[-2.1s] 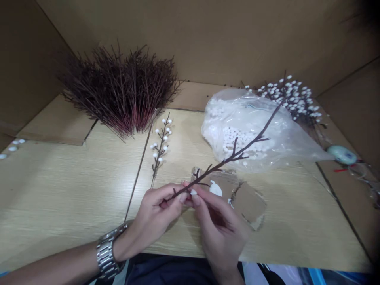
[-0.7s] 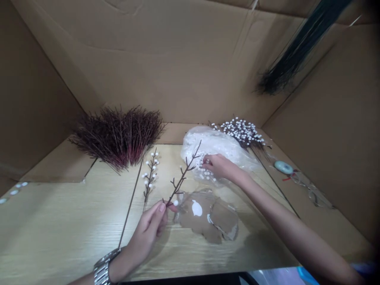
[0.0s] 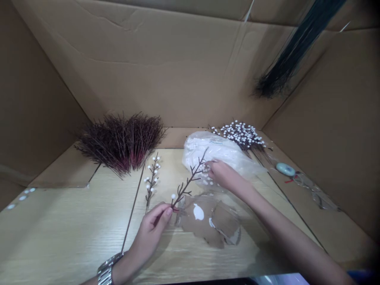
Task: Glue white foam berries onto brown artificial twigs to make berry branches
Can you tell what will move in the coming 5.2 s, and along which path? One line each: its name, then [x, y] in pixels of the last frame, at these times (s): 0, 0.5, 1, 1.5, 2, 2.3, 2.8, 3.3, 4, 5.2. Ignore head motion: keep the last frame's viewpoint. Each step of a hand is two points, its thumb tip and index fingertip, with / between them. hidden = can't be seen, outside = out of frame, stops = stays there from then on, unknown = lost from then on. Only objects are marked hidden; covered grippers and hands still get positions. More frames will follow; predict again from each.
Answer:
brown artificial twig: [183, 192] [181, 195] [186, 196] [189, 199] [191, 199] [191, 200] [192, 198] [192, 198] [192, 198] [189, 195]
white foam berry: [173, 196] [171, 202] [172, 206] [173, 207] [174, 208] [174, 208] [176, 207] [176, 207] stops
white foam berry: hidden [197, 201] [188, 202] [187, 204] [187, 207] [187, 207] [189, 207] [188, 207] [187, 209] [184, 205]
left hand: [173, 207]/[178, 213] [173, 210]/[178, 219] [173, 213]/[181, 223] [175, 213]/[182, 225] [175, 216]/[181, 227] [177, 215]/[182, 226] [178, 214]/[182, 227] [178, 213]/[184, 224] [178, 214]/[184, 226] [176, 213]/[181, 225]
right hand: [209, 171]/[207, 171] [198, 201]/[196, 196] [189, 203]/[186, 199] [189, 205]/[183, 201] [189, 208]/[184, 203] [188, 209]/[184, 203] [189, 212]/[184, 205] [188, 211]/[183, 206] [187, 212]/[182, 207] [211, 164]/[209, 166]

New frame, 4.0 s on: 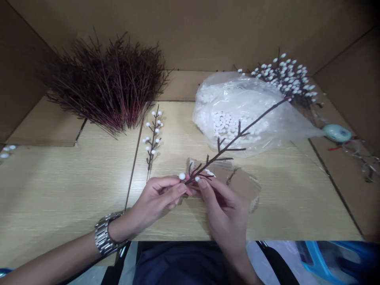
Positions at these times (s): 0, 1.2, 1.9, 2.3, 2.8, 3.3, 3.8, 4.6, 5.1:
brown artificial twig: [205, 166] [200, 161] [201, 170] [208, 173] [209, 172] [223, 191] [211, 185] [203, 175] [190, 169]
white foam berry: [182, 176] [178, 174] [177, 178] [183, 181] [185, 182] [201, 202] [187, 221] [181, 204] [172, 191]
white foam berry: [197, 179] [193, 174] hidden hidden hidden [215, 216] [198, 227] hidden hidden
white foam berry: hidden hidden hidden hidden hidden [337, 105] [320, 108] [272, 155] [257, 170]
left hand: [185, 184]/[192, 197] [182, 183]/[188, 194] [184, 189]/[189, 196] [187, 188]/[190, 196] [185, 185]/[188, 172] [187, 219]/[188, 184] [196, 213]/[192, 194] [191, 194]/[187, 196] [189, 188]/[184, 190]
right hand: [198, 183]/[191, 177] [231, 123]/[227, 126] [243, 128]/[233, 130] [283, 123]/[280, 118] [281, 111]/[282, 118] [300, 116]/[319, 132] [289, 115]/[298, 133] [266, 105]/[272, 122] [255, 171]/[254, 159]

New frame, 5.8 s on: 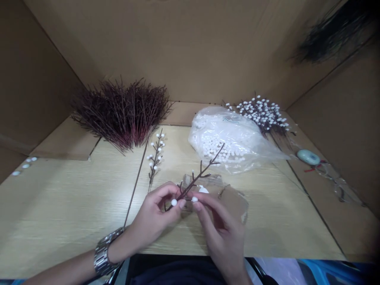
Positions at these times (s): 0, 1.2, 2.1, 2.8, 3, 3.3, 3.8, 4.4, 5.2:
right hand: [196, 208]/[192, 197] [193, 207]/[191, 196] [191, 206]/[190, 194] [189, 205]/[189, 194] [189, 205]/[189, 195] [189, 204]/[189, 195] [195, 203]/[199, 183] [192, 205]/[188, 197] [190, 205]/[187, 194]

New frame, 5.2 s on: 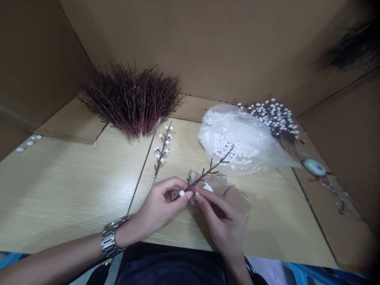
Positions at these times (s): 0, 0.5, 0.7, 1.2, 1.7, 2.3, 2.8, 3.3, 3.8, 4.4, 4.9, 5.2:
brown artificial twig: [194, 184] [190, 184] [193, 190] [196, 204] [211, 222] [214, 205] [212, 202] [194, 193] [189, 194] [191, 195] [194, 198] [194, 198]
white foam berry: [182, 193] [176, 190] [178, 195] [181, 207] [194, 224] [204, 204] [206, 206] hidden hidden hidden hidden hidden
white foam berry: hidden [178, 206] [180, 213] [186, 228] [194, 250] [199, 223] hidden hidden hidden hidden hidden hidden
white foam berry: [197, 193] [191, 195] [194, 204] [200, 218] [208, 245] [202, 212] [198, 207] [182, 188] [179, 191] [180, 192] [182, 196] [182, 196]
white foam berry: hidden hidden hidden hidden hidden [302, 172] [261, 185] [234, 193] [215, 199] [209, 199] stops
left hand: [192, 194]/[189, 193] [193, 197]/[186, 199] [195, 203]/[188, 206] [199, 216]/[187, 215] [203, 238]/[190, 232] [190, 195]/[203, 198] [198, 204]/[199, 196] [197, 195]/[194, 197] [195, 200]/[185, 203] [198, 199]/[188, 205] [202, 204]/[191, 210] [203, 203]/[192, 209]
right hand: [197, 200]/[196, 189] [230, 149]/[226, 147] [222, 144]/[222, 143] [225, 142]/[220, 148] [279, 194]/[275, 192] [287, 175]/[277, 177] [259, 153]/[260, 169] [265, 147]/[258, 148] [210, 201]/[214, 194] [204, 198]/[212, 189] [206, 202]/[213, 195] [204, 200]/[210, 193]

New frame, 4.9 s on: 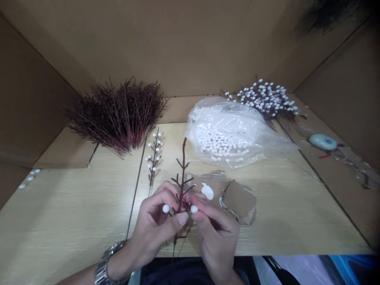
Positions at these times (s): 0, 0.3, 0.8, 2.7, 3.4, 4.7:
brown artificial twig: [179, 207] [180, 207] [181, 201] [188, 205] stops
white foam berry: [166, 208] [167, 208] [169, 202] [178, 202] stops
left hand: [188, 213]/[177, 221] [189, 211]/[179, 220] [189, 206]/[179, 214] [196, 209]/[182, 213] [193, 210]/[184, 212] [194, 210]/[186, 212]
right hand: [191, 211]/[195, 202] [190, 208]/[192, 200] [207, 204]/[207, 188] [228, 136]/[226, 141] [204, 202]/[199, 198] [200, 204]/[195, 200]

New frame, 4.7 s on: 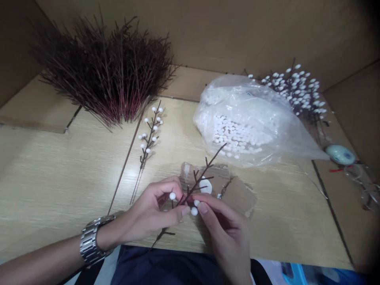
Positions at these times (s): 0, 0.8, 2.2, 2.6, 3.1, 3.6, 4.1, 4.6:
brown artificial twig: [183, 203] [183, 200] [182, 207] [186, 226] [235, 264] [195, 241] [176, 212] [173, 212]
white foam berry: hidden hidden hidden hidden outside [188, 277] [167, 230] [164, 238]
white foam berry: hidden hidden hidden hidden outside [205, 284] [178, 239] [173, 241]
white foam berry: [172, 196] [173, 194] [173, 202] [176, 219] outside [211, 261] [188, 222] [184, 224]
white foam berry: [194, 211] [195, 208] [193, 219] [192, 246] [216, 259] [178, 239] [164, 204] [158, 212]
white foam berry: [197, 203] [196, 202] [190, 213] [191, 237] [222, 249] [182, 230] [169, 197] [163, 204]
white foam berry: hidden hidden [236, 127] hidden hidden hidden hidden [196, 208]
left hand: [189, 208]/[179, 209] [189, 206]/[179, 208] [190, 221]/[175, 215] [195, 253]/[176, 232] [165, 210]/[200, 200] [195, 225]/[192, 219] [185, 203]/[179, 203] [183, 206]/[174, 212]
right hand: [198, 203]/[193, 198] [200, 204]/[194, 194] [230, 132]/[224, 134] [248, 183]/[234, 173] [249, 170]/[247, 171] [214, 165]/[213, 163] [223, 146]/[213, 142] [198, 211]/[195, 203]

